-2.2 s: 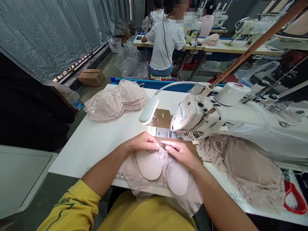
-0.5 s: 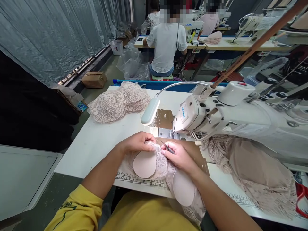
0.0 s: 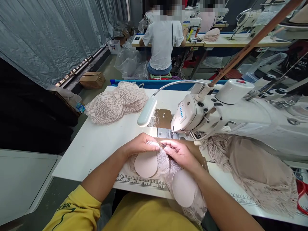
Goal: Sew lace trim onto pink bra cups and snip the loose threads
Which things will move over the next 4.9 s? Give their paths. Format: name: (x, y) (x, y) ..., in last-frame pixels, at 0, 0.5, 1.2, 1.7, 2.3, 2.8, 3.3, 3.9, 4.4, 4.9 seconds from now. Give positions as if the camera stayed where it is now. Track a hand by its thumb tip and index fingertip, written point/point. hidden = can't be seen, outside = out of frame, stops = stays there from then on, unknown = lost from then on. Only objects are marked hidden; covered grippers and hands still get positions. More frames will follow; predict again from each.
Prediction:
pink lace bra with two joined cups: (167, 175) (166, 176) (168, 178) (168, 176) (170, 174) (168, 177) (106, 99) (114, 102) stops
metal thread snips: (165, 146) (161, 148) (162, 148) (169, 150) (179, 148) (195, 163) (193, 156) (190, 150) (282, 166) (301, 201)
left hand: (160, 149)/(159, 151) (163, 153)/(154, 155) (160, 148)/(160, 152) (149, 129)/(153, 138) (147, 127)/(152, 137) (151, 164)/(153, 161) (85, 98)/(86, 96) (120, 121)/(120, 108) (186, 174)/(191, 168) (248, 184)/(235, 169)
right hand: (165, 147)/(160, 143) (161, 149)/(159, 151) (159, 151)/(159, 145) (162, 150)/(162, 152) (173, 154)/(172, 145) (185, 163)/(186, 170) (125, 104)/(119, 101) (190, 151)/(184, 146) (269, 164)/(268, 161) (292, 194)/(281, 195)

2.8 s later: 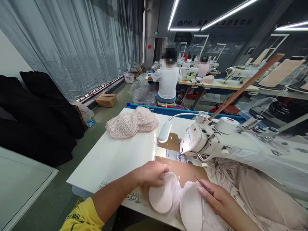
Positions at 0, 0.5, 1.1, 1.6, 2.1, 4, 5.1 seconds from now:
pink lace bra with two joined cups: (178, 201) (130, 118) (133, 122) stops
metal thread snips: (205, 187) (201, 180) (196, 174) (284, 200) outside (304, 228) outside
left hand: (161, 183)/(163, 181) (120, 116)/(121, 115) (137, 137)/(139, 127) (196, 196)/(201, 192) (258, 214)/(245, 199) (259, 172)/(249, 171) (177, 230)/outside
right hand: (195, 186)/(196, 194) (146, 124)/(141, 121) (198, 175)/(193, 169) (278, 199)/(277, 196) (304, 230)/outside outside/(302, 218) outside/(272, 215)

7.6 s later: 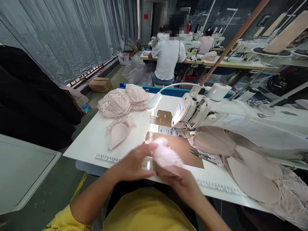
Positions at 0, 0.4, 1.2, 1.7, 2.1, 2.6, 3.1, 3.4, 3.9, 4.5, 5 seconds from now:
pink bra cup with lace: (165, 158) (174, 164) (165, 168) (170, 151) (167, 154) (163, 168) (160, 165) (161, 165) (162, 167) (151, 136) (158, 133)
left hand: (151, 169)/(156, 146) (144, 153)/(145, 157) (162, 163)/(159, 169) (145, 144)/(161, 149) (155, 173)/(154, 173) (138, 170)/(143, 178) (160, 171)/(159, 169) (159, 169)/(160, 161) (161, 157)/(161, 165) (147, 128)/(143, 133) (173, 144)/(169, 146)
right hand: (164, 175)/(162, 174) (190, 166)/(191, 165) (169, 161)/(165, 153) (177, 157)/(175, 165) (182, 153)/(181, 157) (176, 172)/(179, 173) (163, 165)/(164, 170) (162, 161)/(166, 167) (164, 159)/(164, 162) (182, 148)/(180, 147) (178, 145)/(170, 145)

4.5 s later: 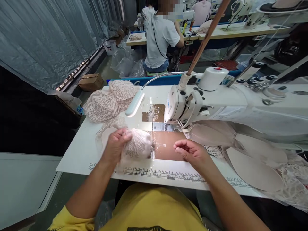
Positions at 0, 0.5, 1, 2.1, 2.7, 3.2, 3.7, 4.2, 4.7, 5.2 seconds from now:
pink bra cup with lace: (137, 144) (150, 133) (153, 137) (153, 130) (139, 135) (139, 135) (139, 135) (139, 135) (109, 140) (109, 140)
pink bra cup with lace: (106, 133) (106, 133) (106, 133) (106, 133) (103, 139) (146, 185) (169, 190) (169, 185) (221, 173) (160, 170)
left hand: (133, 134)/(131, 138) (168, 142)/(164, 145) (165, 137)/(168, 135) (160, 132)/(165, 125) (97, 153)/(99, 147) (141, 171)/(135, 179) (167, 162)/(162, 169) (163, 149)/(161, 155) (130, 156)/(126, 135) (144, 168)/(150, 160)
right hand: (175, 148)/(174, 146) (173, 142)/(165, 143) (174, 140)/(167, 138) (173, 137)/(166, 132) (171, 138)/(166, 132) (143, 182)/(140, 150) (164, 178)/(161, 163) (172, 168)/(165, 164) (195, 181)/(191, 178) (174, 165)/(175, 163)

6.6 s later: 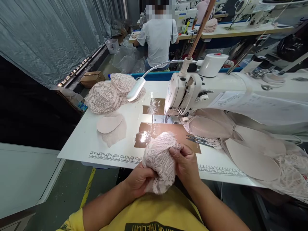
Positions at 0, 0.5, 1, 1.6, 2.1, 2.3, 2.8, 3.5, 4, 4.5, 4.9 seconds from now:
pink bra cup with lace: (160, 162) (158, 170) (160, 167) (165, 164) (133, 120) (145, 124) (152, 125) (152, 122) (151, 119) (154, 140) (152, 140)
left hand: (160, 177)/(163, 164) (157, 169)/(153, 164) (158, 155)/(157, 160) (162, 150)/(160, 155) (132, 113)/(129, 121) (157, 127)/(157, 131) (166, 129)/(164, 134) (164, 125)/(168, 123) (160, 123)/(163, 118) (157, 125)/(161, 123) (159, 128)/(151, 124)
right hand: (171, 147)/(173, 150) (158, 162)/(158, 164) (162, 151)/(164, 156) (164, 146)/(166, 152) (183, 134)/(180, 134) (178, 131)/(172, 131) (173, 135)/(165, 131) (174, 131)/(165, 125) (175, 133)/(165, 128) (173, 131)/(164, 130) (173, 133)/(165, 132)

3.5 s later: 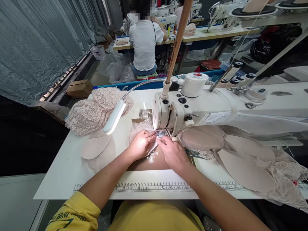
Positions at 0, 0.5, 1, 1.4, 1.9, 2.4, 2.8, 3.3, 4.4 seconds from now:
pink bra cup with lace: (142, 138) (141, 134) (145, 160) (144, 160) (145, 157) (151, 164) (149, 160) (148, 155) (146, 156)
left hand: (155, 141)/(159, 138) (151, 138)/(154, 131) (147, 144)/(151, 140) (149, 147)/(141, 143) (136, 133)/(137, 132) (155, 150)/(158, 141) (151, 147)/(156, 137) (148, 145)/(154, 138) (151, 144)/(157, 135)
right hand: (166, 146)/(157, 139) (168, 148)/(157, 142) (165, 147)/(156, 146) (165, 148)/(157, 147) (166, 149)/(158, 150) (168, 148)/(160, 145) stops

